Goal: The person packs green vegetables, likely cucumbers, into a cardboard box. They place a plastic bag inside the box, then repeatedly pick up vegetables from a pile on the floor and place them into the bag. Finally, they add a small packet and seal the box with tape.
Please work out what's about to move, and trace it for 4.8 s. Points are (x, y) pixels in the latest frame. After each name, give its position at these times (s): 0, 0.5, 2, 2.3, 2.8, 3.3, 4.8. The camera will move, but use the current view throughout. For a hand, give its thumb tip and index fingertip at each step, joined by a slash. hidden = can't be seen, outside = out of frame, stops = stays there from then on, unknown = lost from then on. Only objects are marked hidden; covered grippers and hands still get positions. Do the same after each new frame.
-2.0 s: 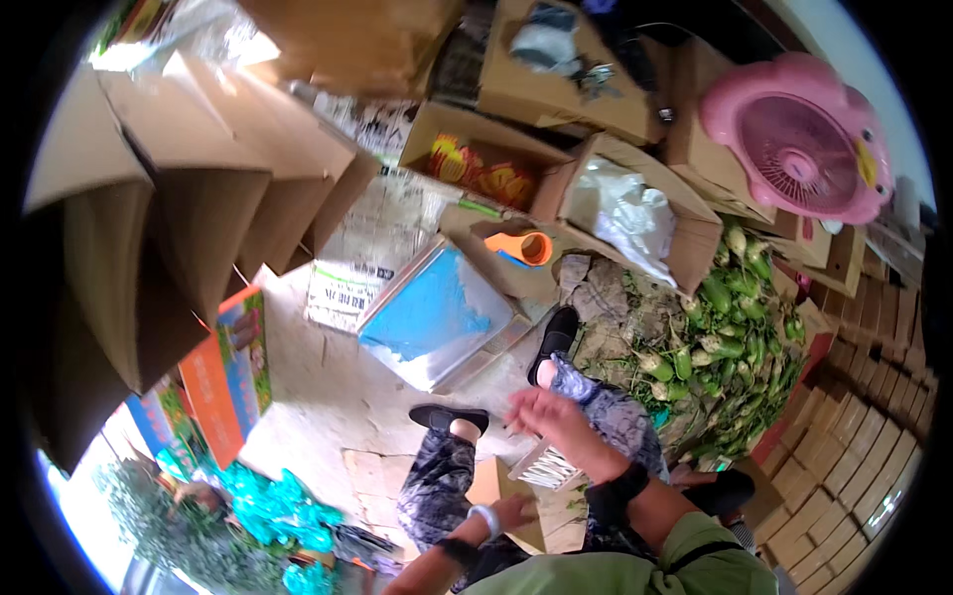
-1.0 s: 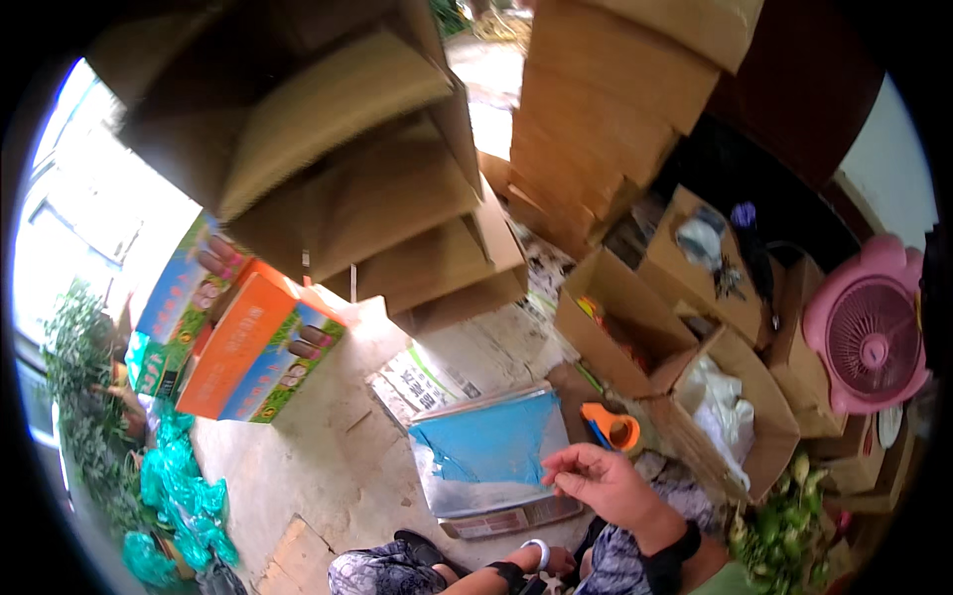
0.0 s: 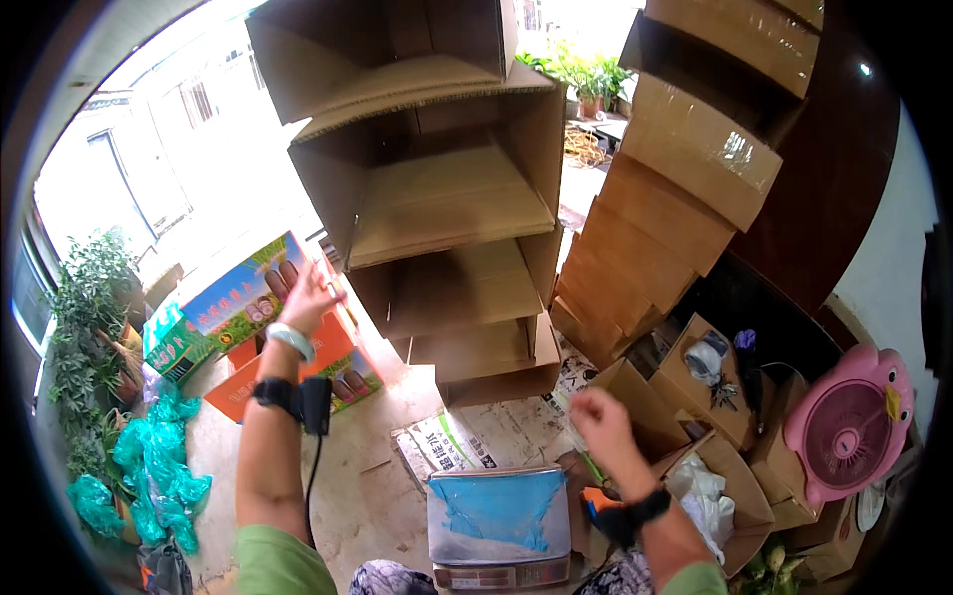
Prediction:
open brown cardboard box: (384, 45) (384, 45) (453, 2) (447, 13) outside hidden (519, 536)
stack of open cardboard boxes: (447, 238) (462, 231) (512, 241) (508, 247) (519, 244) stops
left hand: (344, 292)/(316, 260) (402, 329)/(398, 322) (394, 214)/(374, 158) (393, 222)/(373, 166) (366, 226)/(294, 169) unknown
right hand: (574, 412)/(573, 402) (544, 317)/(555, 314) (595, 32)/(646, 32) (605, 39)/(629, 51) outside unknown

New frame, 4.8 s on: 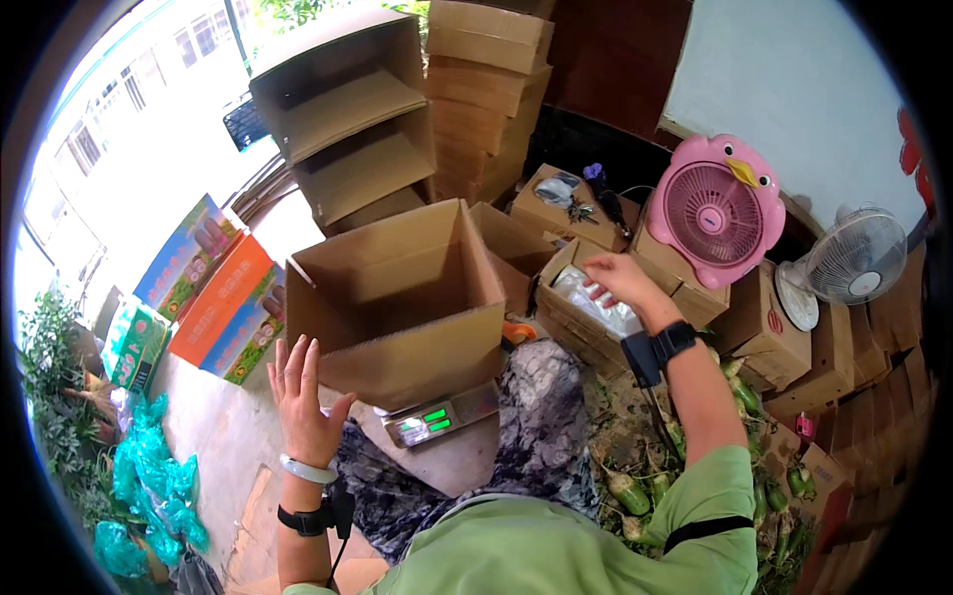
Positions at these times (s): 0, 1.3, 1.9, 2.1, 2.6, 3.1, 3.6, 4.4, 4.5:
clear plastic bag: hidden (601, 310) (611, 307) (629, 297) (589, 313) (577, 325) (499, 386) (488, 405) (488, 405)
left hand: (342, 397)/(313, 342) (364, 362)/(343, 353) (381, 349)/(360, 324) (471, 388)/(461, 347) (573, 329)/(581, 329) (577, 336)/(587, 331) (435, 421)/(443, 408) (417, 441)/(425, 437) (404, 436)/(411, 429)
right hand: (590, 268)/(585, 265) (604, 336)/(608, 341) (651, 290)/(649, 299) (677, 268)/(672, 277) (576, 396)/(569, 392) (607, 328)/(601, 325) (573, 379)/(569, 371) (552, 369)/(553, 366) (560, 370)/(562, 366)

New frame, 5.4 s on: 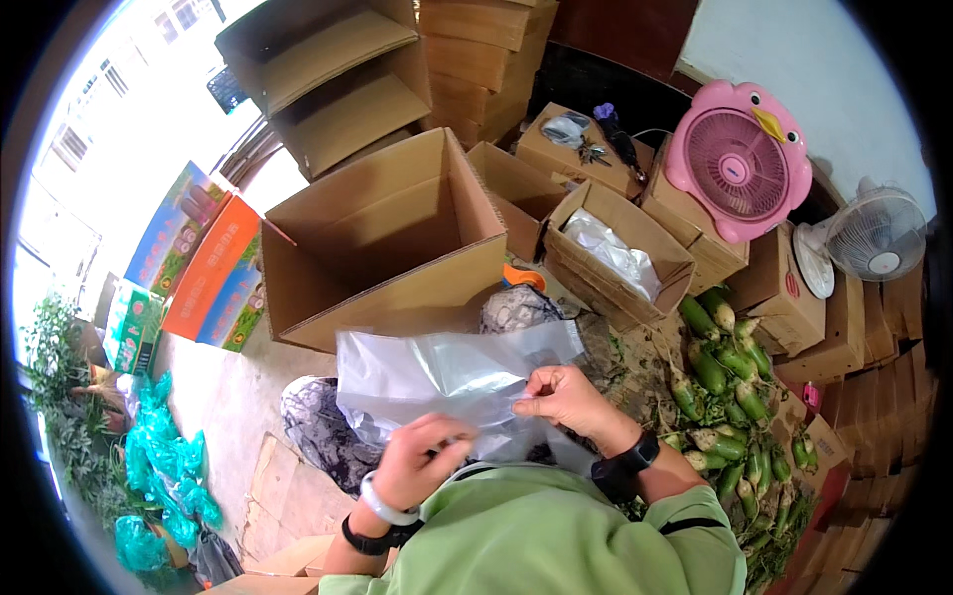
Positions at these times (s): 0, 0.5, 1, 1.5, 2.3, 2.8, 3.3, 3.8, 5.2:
clear plastic bag: (454, 384) (426, 378) (443, 375) (496, 340) (441, 350) (326, 126) (301, 236) (352, 255) (333, 249)
left hand: (463, 442)/(466, 428) (476, 407)/(484, 406) (434, 379)/(442, 380) (346, 387)/(341, 378) (265, 334)/(290, 292) (183, 314)/(188, 262) (107, 348)/(103, 262) (134, 315)/(168, 242) (204, 244)/(197, 205)
right hand: (515, 406)/(531, 404) (487, 425)/(507, 418) (510, 384)/(525, 385) (679, 245)/(676, 249) (626, 252)/(619, 250) (561, 149)/(532, 126) (540, 103)/(539, 98) (539, 119)/(531, 83) (386, 297)/(383, 283)

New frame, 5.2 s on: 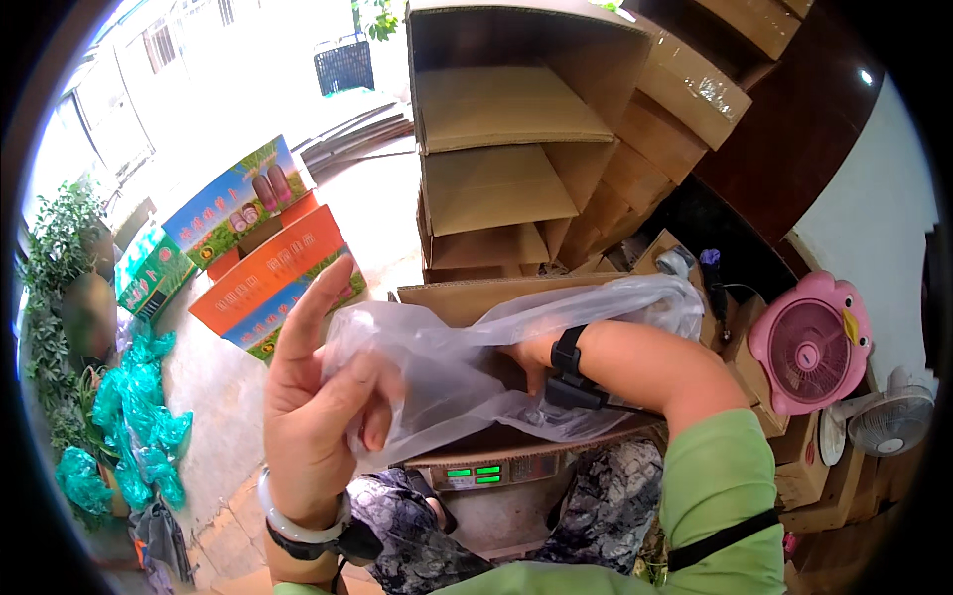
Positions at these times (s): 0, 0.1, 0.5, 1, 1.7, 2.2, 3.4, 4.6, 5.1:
open brown cardboard box: (521, 372) (521, 372) (521, 372) (521, 372) (521, 372) (510, 372) (475, 355) (468, 360) (484, 364)
clear plastic bag: (476, 364) (473, 364) (498, 388) (504, 396) (487, 406) (515, 390) (418, 342) (402, 339) (414, 348)
large green radish: hidden hidden hidden hidden hidden hidden hidden (767, 515) (653, 558)
left hand: (368, 366)/(349, 276) (365, 360)/(362, 287) (463, 415)/(464, 364) (467, 414)/(464, 359) (478, 408)/(442, 353) (450, 394)/(456, 365) (370, 344)/(372, 331) (368, 334)/(367, 324) (385, 344)/(384, 334)
right hand: (485, 404)/(477, 382) (491, 404)/(485, 384) (498, 415)/(493, 400) (537, 386)/(536, 385) (495, 393)/(492, 384) (686, 356)/(664, 315) (671, 533)/(671, 533) (791, 527)/(786, 529) (694, 539)/(691, 541)

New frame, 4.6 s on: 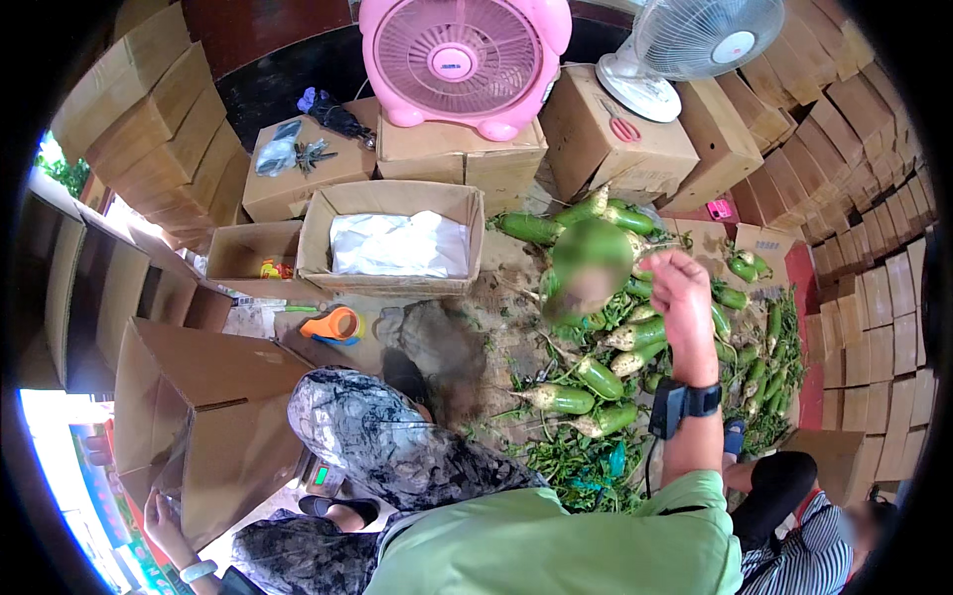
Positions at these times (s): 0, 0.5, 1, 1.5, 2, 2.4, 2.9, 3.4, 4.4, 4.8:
clear plastic bag: (173, 469) (174, 471) (171, 475) (163, 483) (159, 483) (173, 477) (170, 473) (168, 475) stops
large green radish: (584, 283) (530, 400) (504, 354) (506, 351) (516, 345) (519, 350) (518, 349) (513, 349) (496, 377) (500, 376)
right hand: (656, 257)/(650, 267) (556, 345)/(554, 350) (529, 309)/(528, 300) (488, 398)/(510, 395) (518, 385)/(529, 384) (525, 388)/(524, 394) (525, 398)/(535, 404) (531, 402)/(537, 405) (509, 432)/(508, 434) (542, 480)/(548, 472)

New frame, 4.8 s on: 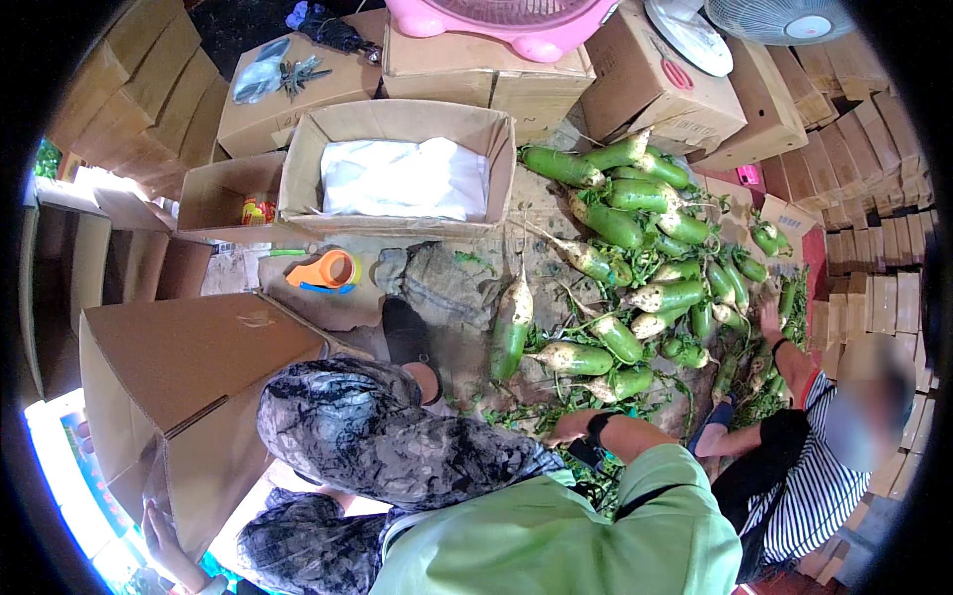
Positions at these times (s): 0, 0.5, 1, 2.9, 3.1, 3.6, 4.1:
clear plastic bag: (152, 476) (163, 481) (162, 481) (172, 454) stops
large green radish: (511, 330) (511, 330) (511, 330) (540, 339) (524, 345) (521, 337) (535, 310)
right hand: (549, 443)/(554, 433) (523, 324)/(543, 321) (530, 377)/(552, 342) (538, 353)/(533, 301) (536, 361)/(520, 304) (523, 356)/(512, 300) (545, 324)/(535, 267)

